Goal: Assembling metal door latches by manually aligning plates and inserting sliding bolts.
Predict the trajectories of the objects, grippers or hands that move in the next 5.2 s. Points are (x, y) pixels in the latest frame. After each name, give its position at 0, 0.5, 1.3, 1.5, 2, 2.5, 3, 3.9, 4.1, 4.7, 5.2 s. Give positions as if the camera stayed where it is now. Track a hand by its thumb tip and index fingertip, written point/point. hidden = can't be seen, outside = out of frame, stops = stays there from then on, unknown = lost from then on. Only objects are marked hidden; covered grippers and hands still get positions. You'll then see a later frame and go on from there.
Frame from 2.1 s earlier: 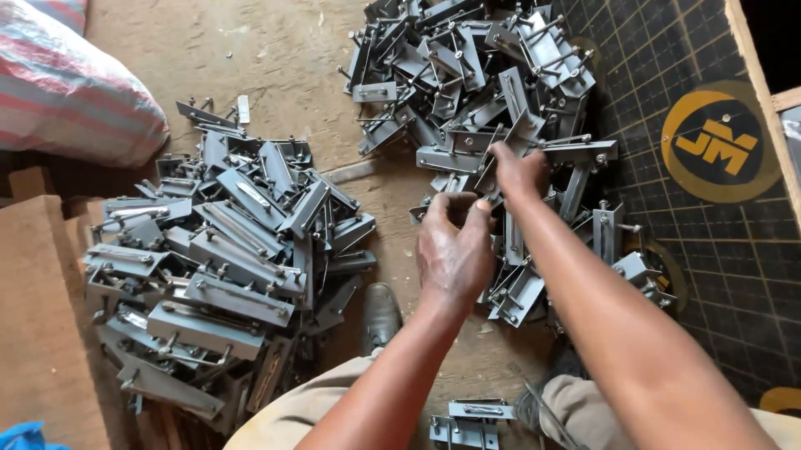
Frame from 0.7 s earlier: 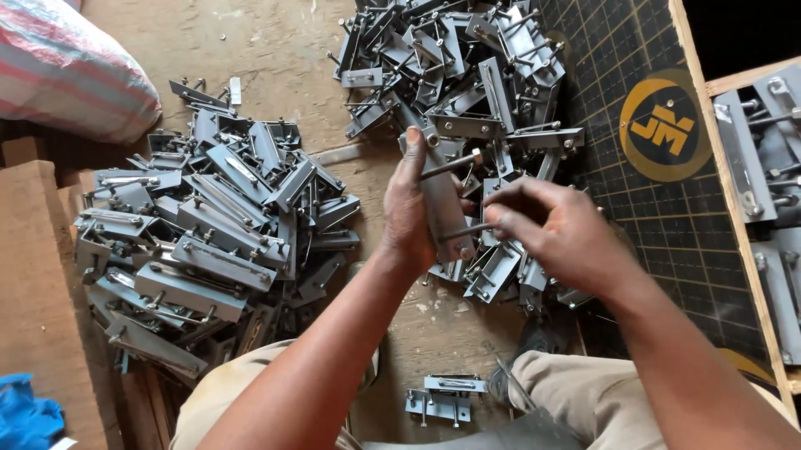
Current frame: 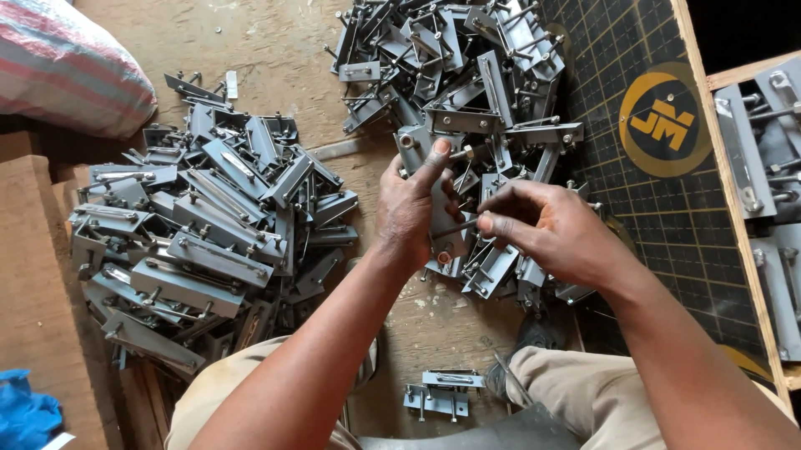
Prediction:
grey metal door latch with two bolts: (433, 198) (432, 200) (433, 199) (432, 197) (434, 199) (435, 200) (441, 206) (453, 218) (459, 224) (457, 228) (462, 232)
left hand: (444, 140)/(435, 161) (448, 144)/(440, 164) (448, 144)/(443, 164) (446, 144)/(441, 165) (451, 145)/(447, 166) (454, 149)/(448, 171) (460, 155)/(451, 173) (483, 171)/(472, 186) (487, 177)/(474, 192) (485, 181)/(473, 194) (491, 184)/(478, 200)
right hand: (483, 224)/(478, 220) (476, 226)/(478, 223) (480, 210)/(504, 252) (473, 220)/(490, 242) (479, 206)/(500, 256) (477, 215)/(503, 249) (486, 206)/(489, 194) (492, 193)/(491, 194) (500, 179)/(488, 203) (478, 200)/(491, 195) (498, 181)/(505, 228)

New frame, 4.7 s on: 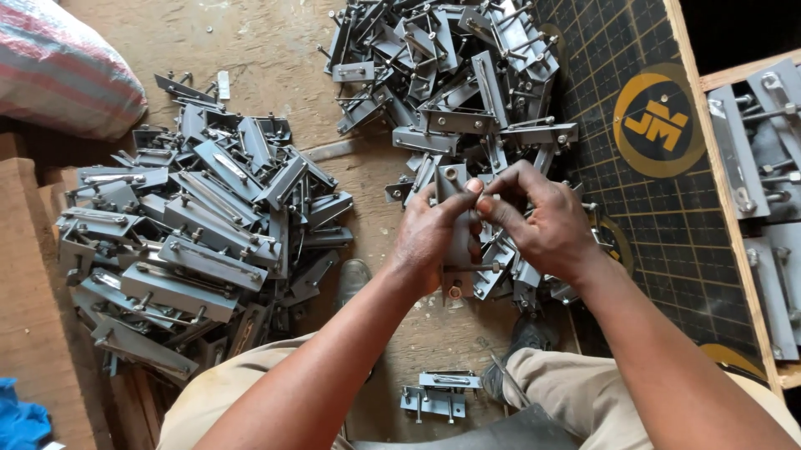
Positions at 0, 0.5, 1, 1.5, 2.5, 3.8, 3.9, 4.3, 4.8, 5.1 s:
grey metal door latch with two bolts: (454, 230) (459, 234) (459, 232) (460, 233) (461, 236) (475, 230) (477, 234) (473, 241) stops
left hand: (482, 183)/(469, 196) (488, 186)/(475, 201) (485, 181)/(476, 199) (485, 183)/(476, 201) (486, 183)/(485, 203) (463, 168)/(473, 171) (471, 169)/(480, 176) (465, 171)/(476, 185) (461, 184)/(480, 195) (459, 175)/(487, 194)
right hand: (475, 202)/(488, 197) (495, 183)/(502, 230) (479, 210)/(491, 203) (495, 184)/(510, 229) (496, 187)/(509, 231) (500, 183)/(496, 170) (504, 177)/(498, 170) (508, 167)/(492, 206) (520, 171)/(504, 186) (498, 188)/(498, 180)

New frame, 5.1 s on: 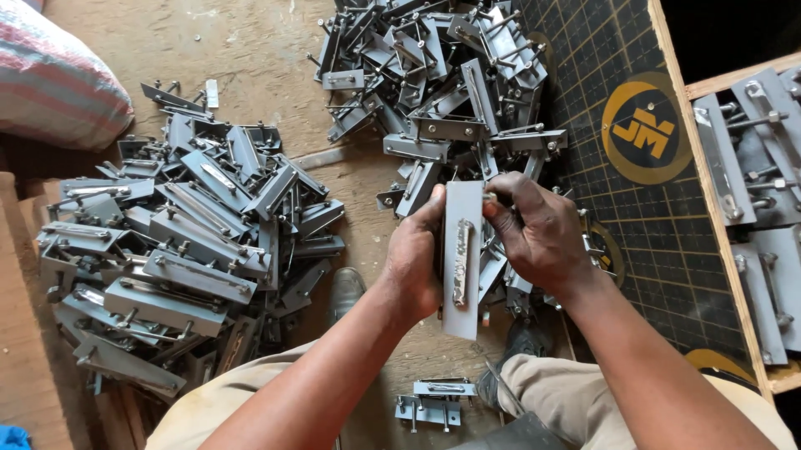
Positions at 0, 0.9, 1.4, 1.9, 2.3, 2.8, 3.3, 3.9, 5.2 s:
left hand: (446, 187)/(475, 205) (448, 186)/(466, 211) (437, 177)/(455, 203) (460, 180)/(479, 201) (443, 185)/(459, 201) (460, 183)/(476, 195) (453, 186)/(468, 198) (458, 183)/(473, 198) (439, 185)/(450, 200)
right hand: (485, 200)/(486, 192) (483, 203)/(484, 201) (483, 202)/(485, 183) (492, 183)/(479, 237) (494, 192)/(484, 217) (494, 188)/(490, 226) (493, 186)/(491, 230) (489, 195)/(478, 213) (515, 166)/(479, 227)

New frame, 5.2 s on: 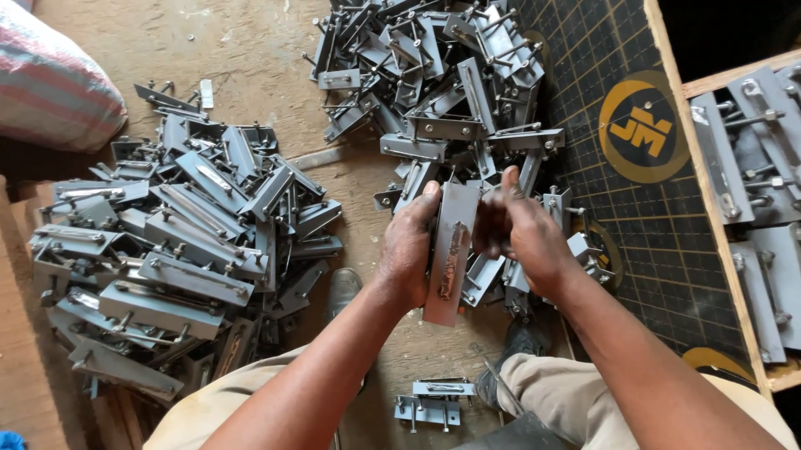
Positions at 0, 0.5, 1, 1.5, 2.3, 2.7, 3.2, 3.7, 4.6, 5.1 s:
grey metal door latch with two bolts: (451, 254) (451, 254) (452, 257) (454, 256) (443, 248) (453, 258) (406, 220) stops
left hand: (435, 185)/(447, 200) (435, 185)/(446, 201) (441, 186)/(456, 202) (443, 185)/(460, 204) (434, 172)/(451, 200) (445, 187)/(457, 213) (367, 165)/(398, 179) (366, 167)/(393, 183) (366, 175)/(395, 184) (370, 173)/(397, 183)
right hand: (512, 165)/(476, 227) (492, 186)/(475, 190) (486, 199)/(479, 204) (485, 198)/(479, 211) (470, 205)/(471, 182) (486, 199)/(476, 217) (446, 271)/(443, 260) (445, 259)/(446, 266) (442, 254)/(459, 292) (438, 248)/(460, 295)

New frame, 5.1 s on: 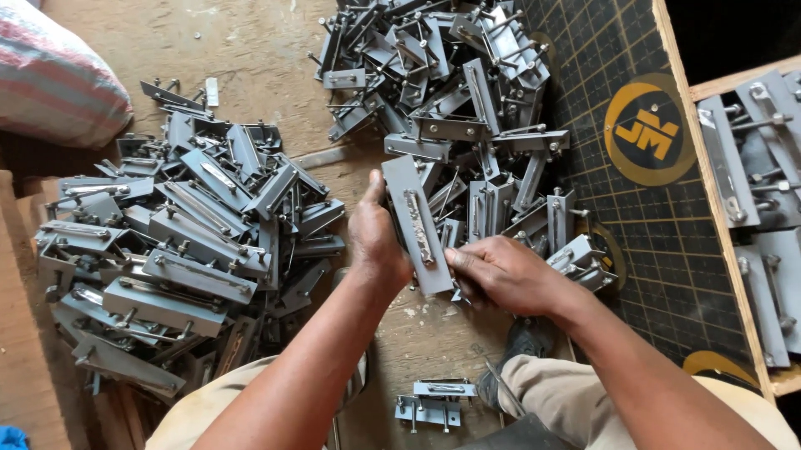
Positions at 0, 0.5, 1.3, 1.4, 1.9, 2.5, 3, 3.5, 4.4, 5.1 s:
grey metal door latch with two bolts: (418, 225) (420, 224) (423, 229) (420, 227) (423, 226) (419, 232) (438, 232) (460, 218) (208, 186) (215, 182)
left hand: (379, 173)/(406, 184) (382, 172)/(405, 186) (389, 173)/(413, 190) (386, 171)/(411, 188) (388, 167)/(416, 185) (376, 164)/(413, 192) (444, 191)/(441, 176) (417, 193)/(437, 196) (344, 172)/(355, 168) (382, 178)/(401, 180)
right hand: (446, 249)/(468, 296) (447, 252)/(463, 295) (447, 258)/(461, 297) (448, 260)/(462, 300) (446, 264)/(452, 297) (451, 241)/(458, 293) (470, 208)/(438, 217) (486, 216)/(458, 208) (212, 204)/(208, 185) (289, 174)/(297, 170)

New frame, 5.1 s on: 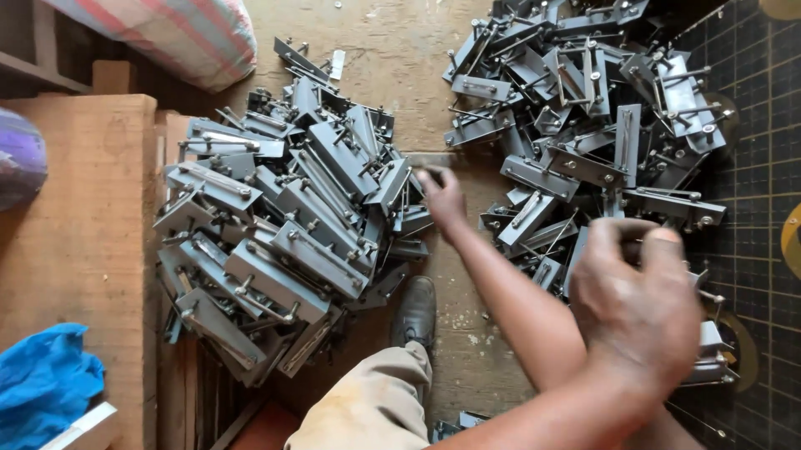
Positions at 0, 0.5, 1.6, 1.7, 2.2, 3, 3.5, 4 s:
grey metal door latch with two bolts: (481, 87) (481, 87) (624, 222) (617, 231) (599, 229) (604, 195) (620, 218) (557, 195)
grey metal latch with welded strip: hidden hidden (648, 163) (650, 170) (650, 181) stops
left hand: (655, 234)/(660, 238) (621, 234)/(632, 232) (650, 231)/(652, 253) (646, 229)/(645, 248) (634, 221)/(637, 233) (632, 232)/(628, 247) (631, 234)/(635, 249) (616, 226)/(606, 232)
right hand: (420, 172)/(423, 168) (471, 123)/(471, 129) (629, 216)/(621, 215) (621, 224)/(614, 221) (610, 239)/(623, 254) (615, 192)/(561, 187) (612, 223)/(579, 202) (544, 218)/(516, 198)

